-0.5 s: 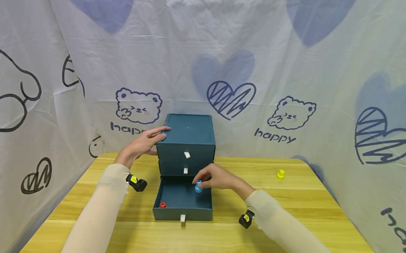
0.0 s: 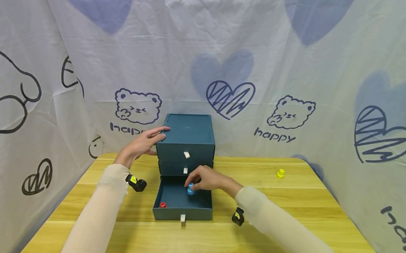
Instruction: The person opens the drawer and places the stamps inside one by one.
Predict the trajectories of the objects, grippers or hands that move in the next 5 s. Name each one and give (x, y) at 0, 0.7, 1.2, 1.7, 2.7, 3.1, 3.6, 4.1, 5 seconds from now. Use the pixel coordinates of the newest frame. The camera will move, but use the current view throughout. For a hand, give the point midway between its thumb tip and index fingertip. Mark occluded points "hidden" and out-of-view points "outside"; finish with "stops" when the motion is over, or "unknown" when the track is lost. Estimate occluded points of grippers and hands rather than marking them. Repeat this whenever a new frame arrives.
blue stamp: (191, 189) (186, 197) stops
right hand: (188, 185) (184, 186) (193, 182) (208, 180) (248, 171) (260, 168) (267, 167) (275, 168) (275, 173)

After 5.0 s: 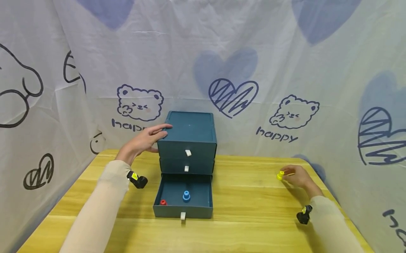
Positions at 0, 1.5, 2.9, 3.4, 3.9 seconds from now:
yellow stamp: (280, 175) (253, 175) (212, 187) (204, 190) (202, 193)
right hand: (276, 173) (249, 171) (210, 183) (203, 186) (200, 189)

